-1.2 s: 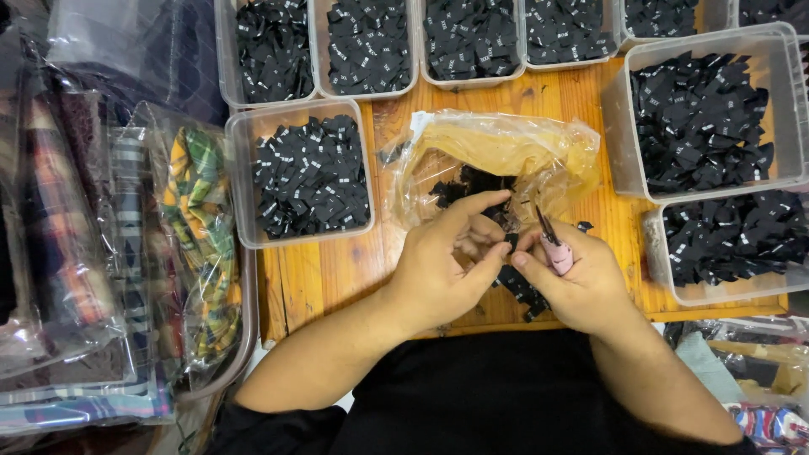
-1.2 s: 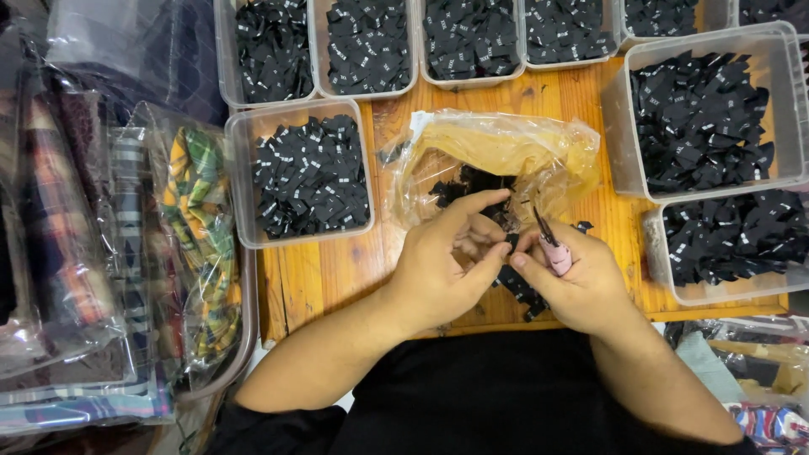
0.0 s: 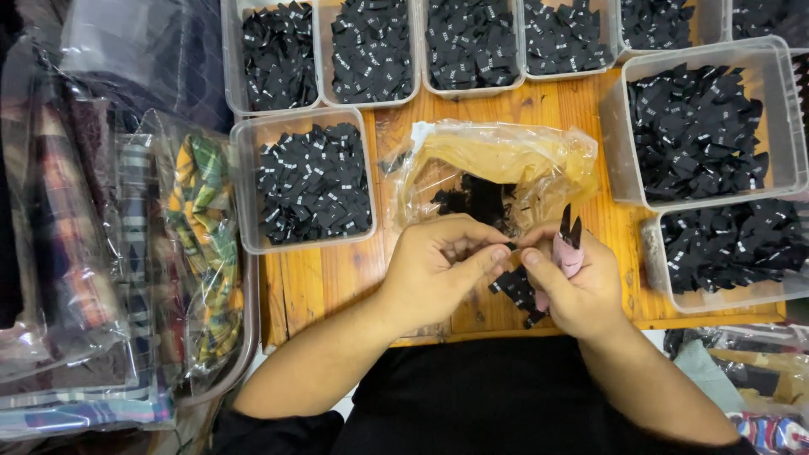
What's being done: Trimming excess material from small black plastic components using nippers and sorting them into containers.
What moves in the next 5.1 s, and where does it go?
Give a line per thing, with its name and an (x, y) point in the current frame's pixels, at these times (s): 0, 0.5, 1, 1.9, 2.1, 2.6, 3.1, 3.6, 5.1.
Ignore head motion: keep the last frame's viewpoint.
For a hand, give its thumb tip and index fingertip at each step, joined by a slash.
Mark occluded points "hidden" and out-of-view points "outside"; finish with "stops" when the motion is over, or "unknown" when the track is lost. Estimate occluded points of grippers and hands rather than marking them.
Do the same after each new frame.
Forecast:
pink-handled nippers: (568, 246) (562, 251) (523, 262) (521, 261) (520, 260) (519, 260) (518, 260) (517, 260) (508, 255)
small black tag piece: (511, 245) (511, 247) (504, 247) (505, 250) (504, 249) (503, 249) (503, 249) (500, 246) (490, 245)
left hand: (505, 252)/(510, 243) (504, 253)/(508, 246) (496, 251)/(500, 251) (502, 252)/(505, 256) (502, 248)/(503, 255) (503, 252)/(503, 259) (503, 253)/(501, 262) (499, 248)/(501, 253) (486, 249)/(490, 255)
right hand: (529, 252)/(523, 244) (522, 249)/(517, 251) (533, 266)/(515, 278) (529, 267)/(512, 272) stops

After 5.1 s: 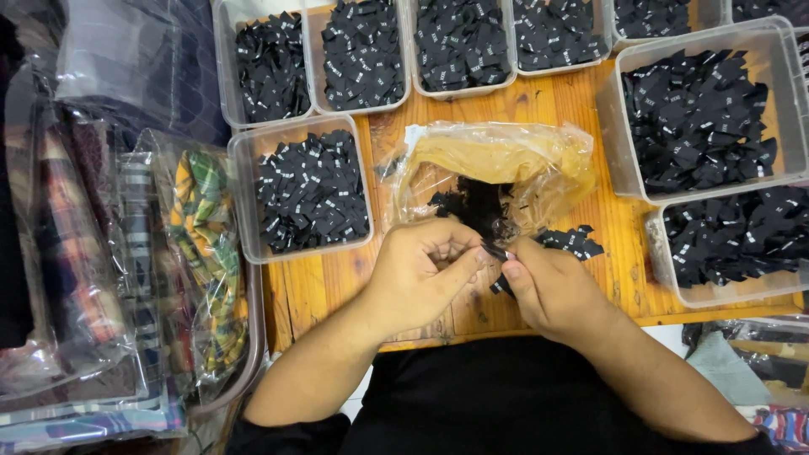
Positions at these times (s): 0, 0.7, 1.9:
pink-handled nippers: (507, 254) (533, 237) (584, 264)
small black tag piece: (485, 246) (485, 237) (332, 214)
left hand: (481, 250)/(485, 257) (476, 242)/(483, 237) (326, 226)/(325, 209)
right hand: (515, 260)/(507, 270) (550, 235)/(534, 271) (561, 267)/(564, 253)

